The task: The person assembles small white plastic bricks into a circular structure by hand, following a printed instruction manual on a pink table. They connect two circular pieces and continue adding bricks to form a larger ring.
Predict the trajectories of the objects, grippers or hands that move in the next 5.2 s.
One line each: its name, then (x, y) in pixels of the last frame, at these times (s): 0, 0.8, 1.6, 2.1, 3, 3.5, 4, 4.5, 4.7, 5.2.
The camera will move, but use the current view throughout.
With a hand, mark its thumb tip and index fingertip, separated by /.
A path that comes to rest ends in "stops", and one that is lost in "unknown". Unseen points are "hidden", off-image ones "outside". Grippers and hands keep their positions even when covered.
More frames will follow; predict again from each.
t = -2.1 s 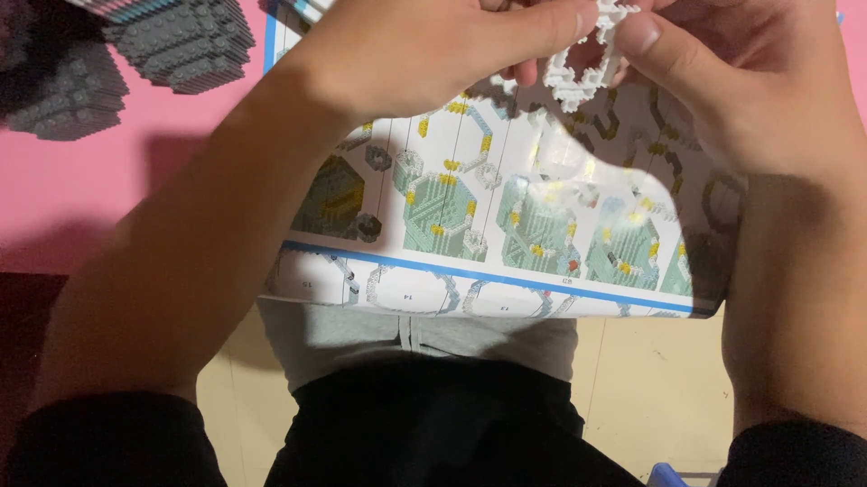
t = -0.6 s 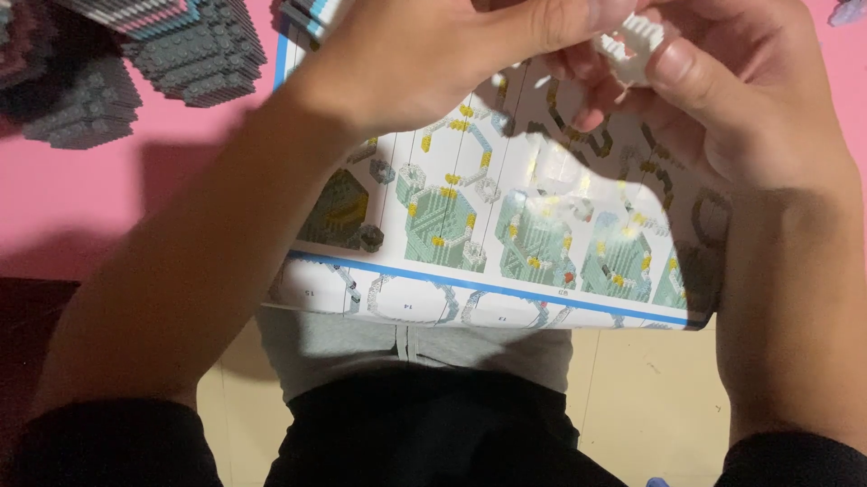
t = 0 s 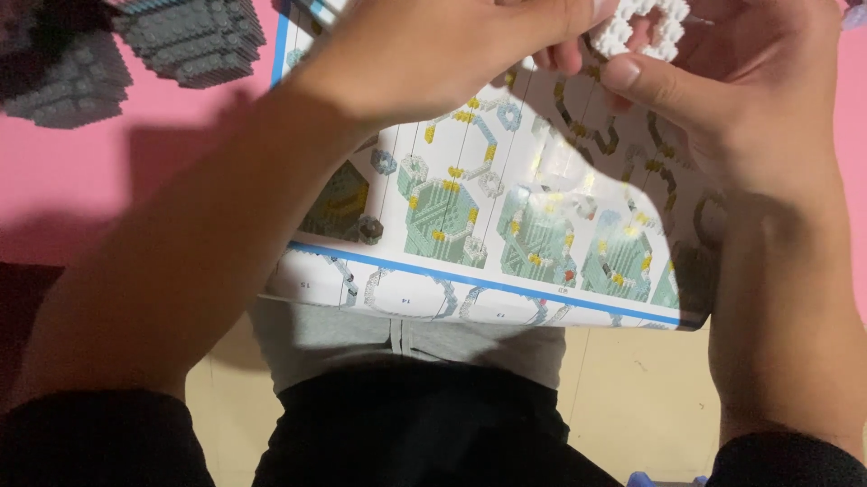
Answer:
white brick ring: (642, 27) (638, 8) (624, 31) (644, 20) (617, 36) (606, 41) (596, 49) (602, 47) (600, 43) (607, 55)
left hand: (605, 1)/(564, 81) outside (604, 2)/(594, 19) outside/(600, 21) (611, 48)/(582, 52) (592, 49)/(576, 45) (596, 36)/(577, 50) (595, 40)/(570, 52) (592, 36)/(572, 51) (595, 62)/(555, 79)
right hand: (603, 63)/(649, 11) (589, 75)/outside (576, 98)/outside (659, 12)/outside (619, 23)/(626, 32) (601, 31)/(612, 33) (600, 39)/(597, 44) (604, 48)/(597, 46) (605, 46)/(602, 40) (612, 41)/(596, 63)

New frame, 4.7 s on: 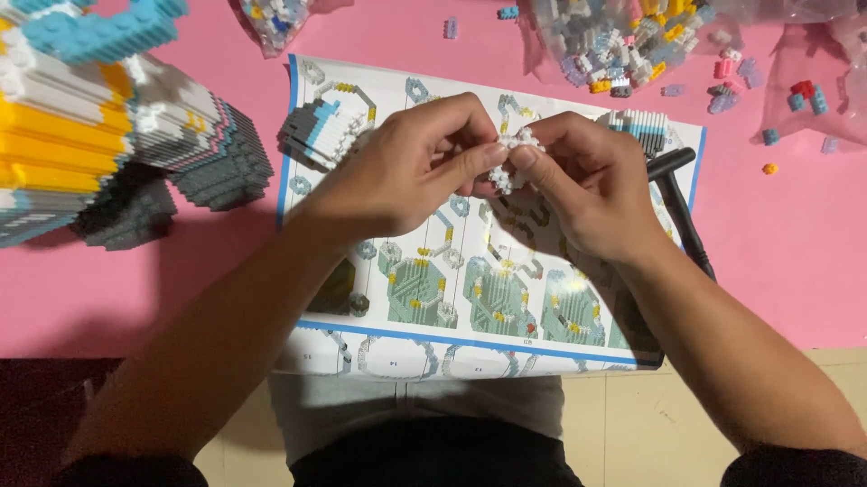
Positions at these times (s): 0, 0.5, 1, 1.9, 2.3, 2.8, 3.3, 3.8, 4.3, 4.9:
white brick ring: (511, 158) (515, 168) (510, 166) (525, 135) (536, 132) (519, 144) (520, 149) (520, 145) (514, 153) (520, 143)
left hand: (498, 159)/(489, 167) (505, 174)/(479, 188) (498, 173)/(468, 178) (512, 185)/(503, 179) (488, 175)/(479, 155) (502, 154)/(485, 172) (503, 153)/(480, 175) (507, 162)/(481, 176) (505, 171)/(476, 185) (501, 169)/(481, 175)
right hand: (517, 158)/(517, 152) (518, 157)/(513, 170) (512, 163)/(510, 169) (539, 129)/(536, 144) (549, 121)/(540, 139) (521, 151)/(521, 166) (519, 152)/(517, 167) (520, 152)/(517, 165) (514, 156)/(509, 162) (518, 149)/(515, 160)

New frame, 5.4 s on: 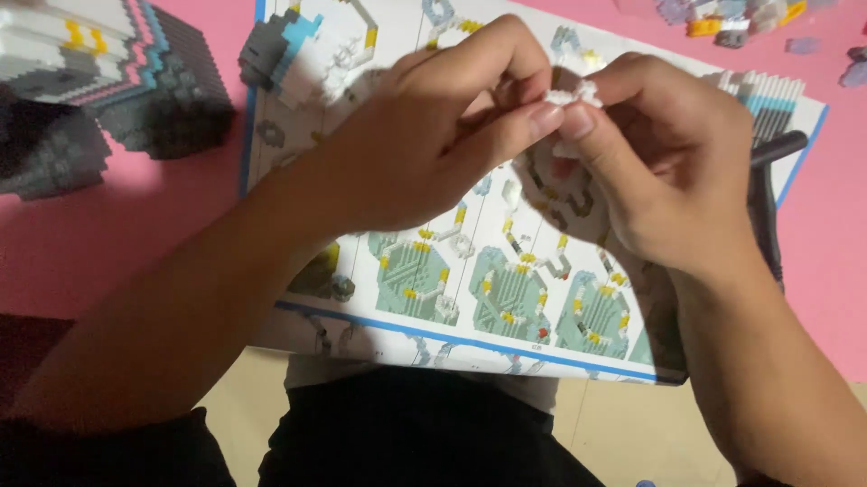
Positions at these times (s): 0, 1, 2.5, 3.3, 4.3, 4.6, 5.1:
white brick ring: (573, 106) (572, 106) (570, 105) (591, 121) (579, 106) (581, 87) (569, 126)
left hand: (557, 117)/(517, 120) (548, 128)/(530, 122) (545, 100)/(533, 110) (559, 138)/(574, 109) (559, 113)/(545, 121) (554, 109)/(538, 121) (548, 106)/(492, 155)
right hand: (563, 114)/(566, 119) (568, 110)/(581, 116) (598, 99)/(580, 107) (631, 129)/(615, 101) (591, 111)/(615, 100) (591, 88)/(606, 81) (580, 85)/(571, 113)

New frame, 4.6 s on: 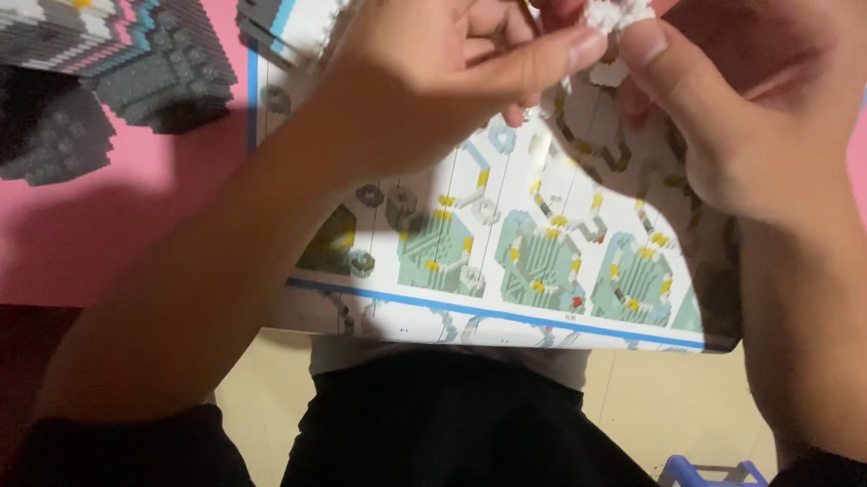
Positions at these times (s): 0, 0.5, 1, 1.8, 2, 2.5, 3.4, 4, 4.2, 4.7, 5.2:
white brick ring: (616, 24) (601, 76) (609, 91) (610, 97) (616, 82) (619, 26) (622, 53) (618, 45) (627, 37) outside outside
left hand: (591, 45)/(569, 66) (582, 46)/(516, 112) (587, 58)/(502, 113) (592, 72)/(588, 134) (594, 61)/(552, 129) (594, 53)/(566, 58) (591, 76)/(553, 92) (581, 73)/(548, 92) (587, 65)/(556, 90) (577, 4)/(557, 18) outside
right hand: (625, 29)/(643, 19) (614, 24)/(602, 60) (620, 23)/(605, 86) (625, 41)/(607, 83) (629, 34)/(623, 93) (606, 29)/(610, 48) (610, 63)/(609, 87) (610, 59)/(599, 90) (612, 61)/(592, 91) outside/(649, 1) outside

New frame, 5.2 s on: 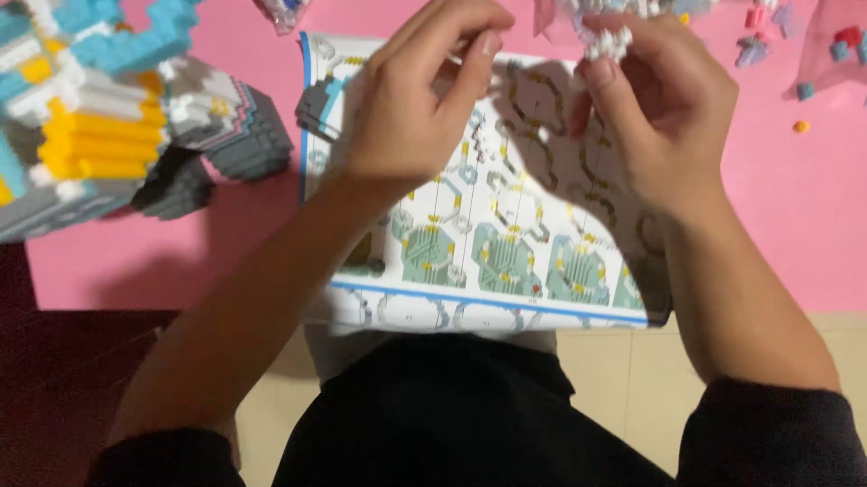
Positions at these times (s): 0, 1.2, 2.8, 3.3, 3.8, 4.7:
white brick ring: (608, 45) (599, 228) (564, 208) (564, 208) (562, 209) (521, 238)
small white brick segment: (484, 138) (489, 204) (366, 201) (356, 202) (366, 207) (465, 229)
left hand: (489, 42)/(505, 27) (460, 214)/(494, 178) (352, 214)/(367, 188) (340, 211)/(357, 177) (350, 219)/(368, 195) (456, 250)/(457, 198)
right hand: (595, 57)/(585, 29) (609, 218)/(599, 188) unknown

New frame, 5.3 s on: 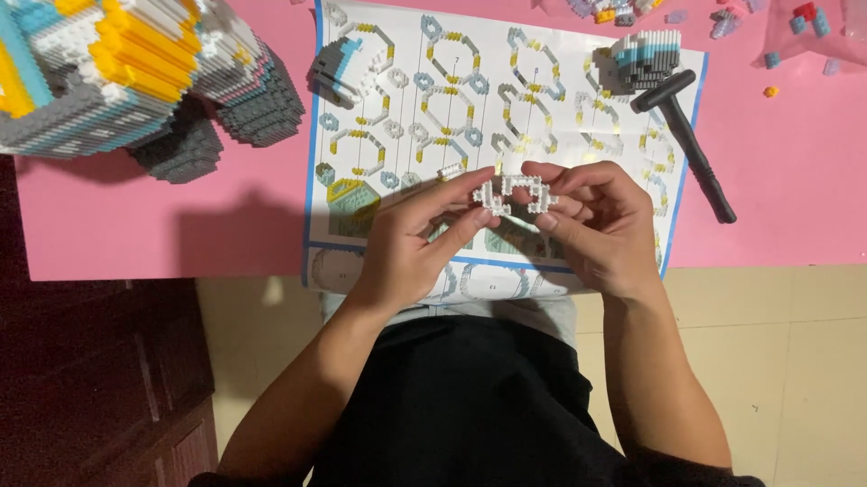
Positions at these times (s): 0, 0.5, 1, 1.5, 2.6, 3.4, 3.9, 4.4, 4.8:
white brick ring: (530, 192) (527, 201) (524, 203) (528, 203) (731, 196) (552, 88) (539, 91) (528, 102) (524, 94)
left hand: (479, 217)/(490, 172) (483, 222)/(496, 179) (485, 220)/(496, 178) (483, 221)/(495, 180) (500, 127)/(525, 120) (501, 118)/(520, 113) (517, 112)/(518, 112) (508, 105)/(501, 108) (503, 89)/(500, 98)
right hand: (534, 217)/(556, 191) (530, 227)/(552, 201) (529, 229)/(551, 204) (532, 227)/(556, 201) (748, 180)/(743, 187) (568, 101)/(581, 99) (547, 98)/(557, 97) (554, 109)/(559, 104) (549, 108)/(562, 95)

